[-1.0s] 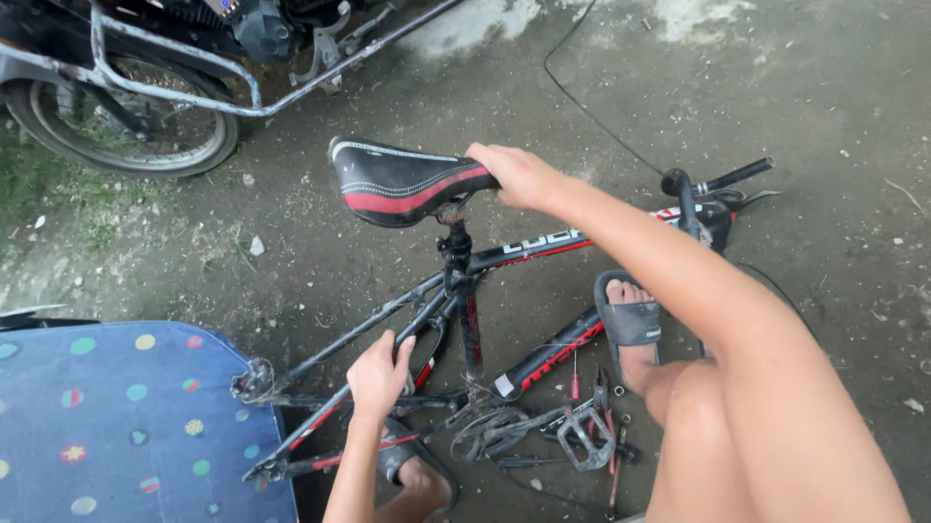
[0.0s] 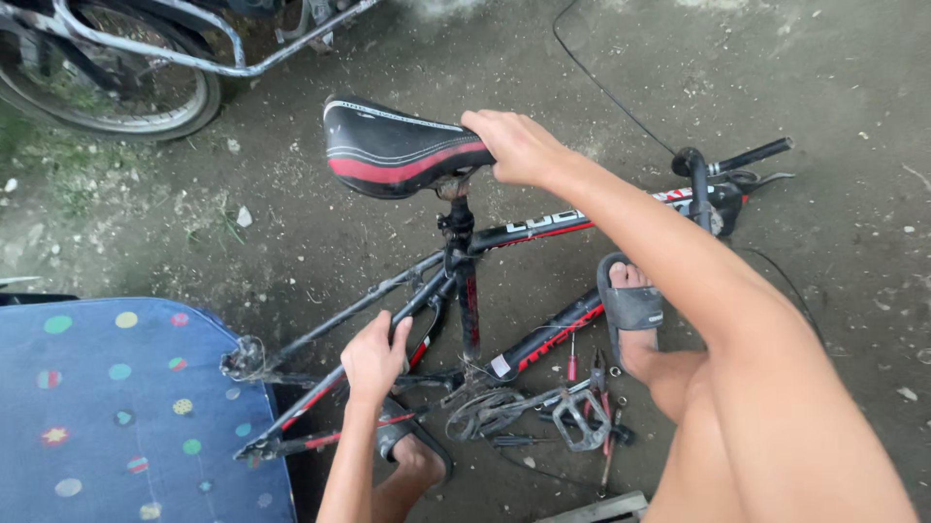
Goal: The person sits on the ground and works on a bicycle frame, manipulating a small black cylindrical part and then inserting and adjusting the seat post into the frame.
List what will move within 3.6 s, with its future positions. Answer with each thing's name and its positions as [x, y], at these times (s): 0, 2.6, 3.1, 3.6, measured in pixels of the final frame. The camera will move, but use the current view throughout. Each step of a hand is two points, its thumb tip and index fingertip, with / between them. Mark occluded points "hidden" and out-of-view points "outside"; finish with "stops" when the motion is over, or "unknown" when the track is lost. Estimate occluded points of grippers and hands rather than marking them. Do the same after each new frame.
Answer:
black and red saddle with seat post: [403, 150] hidden [443, 33] [430, 26]
left hand: [408, 322]/[389, 335] [454, 213]/[445, 194] [408, 288]/[395, 284] [411, 286]/[396, 282]

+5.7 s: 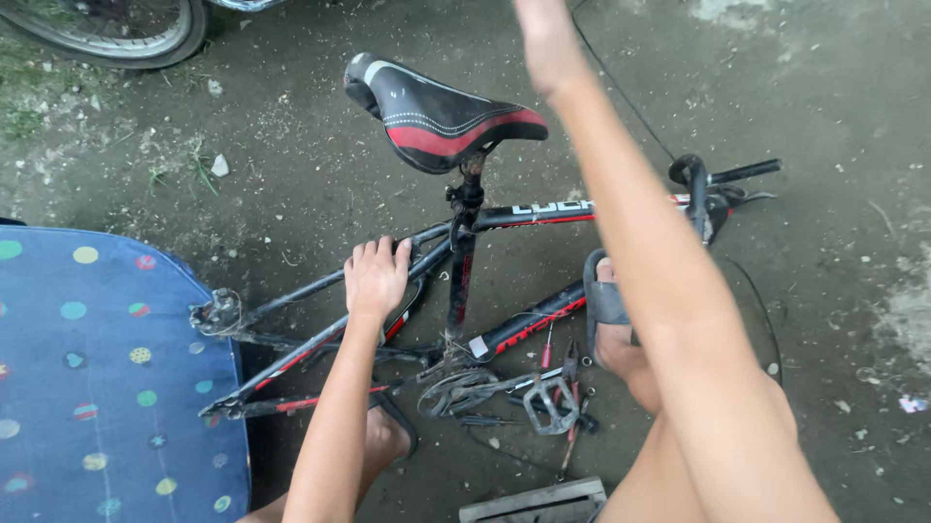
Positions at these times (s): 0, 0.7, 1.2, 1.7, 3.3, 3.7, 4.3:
black and red saddle with seat post: [439, 119] [430, 117] [432, 114] [448, 125] hidden [484, 158] [448, 170]
right hand: outside [443, 86]/[454, 97] [362, 49]/[376, 3] [340, 80]/[352, 45] [579, 376]/[594, 388] [585, 340]/[598, 363] [598, 362]/[584, 369]

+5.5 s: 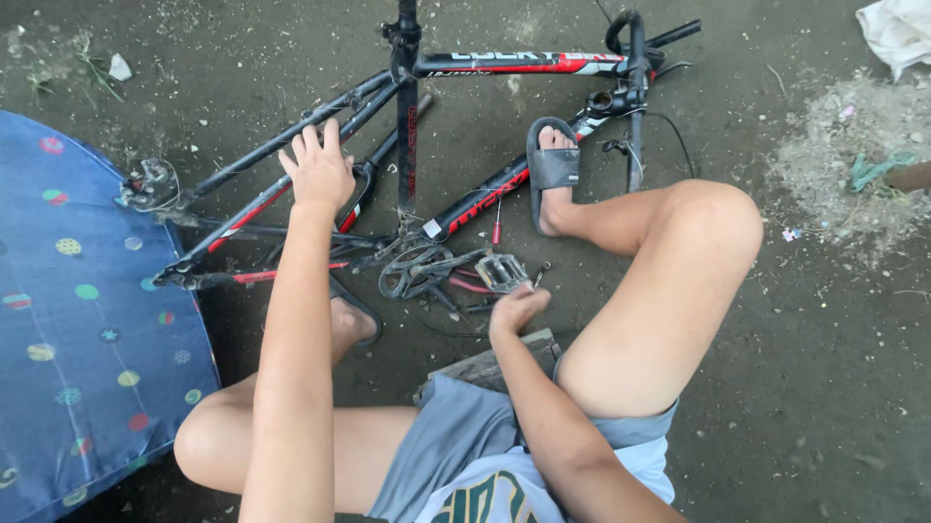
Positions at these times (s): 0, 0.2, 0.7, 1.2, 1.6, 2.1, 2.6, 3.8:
black and red saddle with seat post: [407, 9] [407, 9] [407, 9] [407, 9] [407, 9] [407, 9] outside outside
black and red bicycle frame: [407, 145] [411, 146] [408, 146] [407, 152] [410, 138] [423, 134] [420, 119] [420, 131]
silver wrench: [540, 276] [509, 241] [602, 43] [547, 47] [526, 58] outside outside [469, 0]
left hand: [351, 163]/[333, 122] [350, 165]/[329, 122] [321, 182]/[321, 132] [312, 186]/[319, 138] [328, 158]/[317, 148] [361, 43]/[355, 88] [403, 13]/[424, 15] [421, 23]/[425, 24]
right hand: [529, 282]/[531, 289] [501, 234]/[507, 239] [594, 55]/outside [564, 76]/[552, 52] [555, 101]/[541, 77] [533, 17]/[523, 6] outside outside

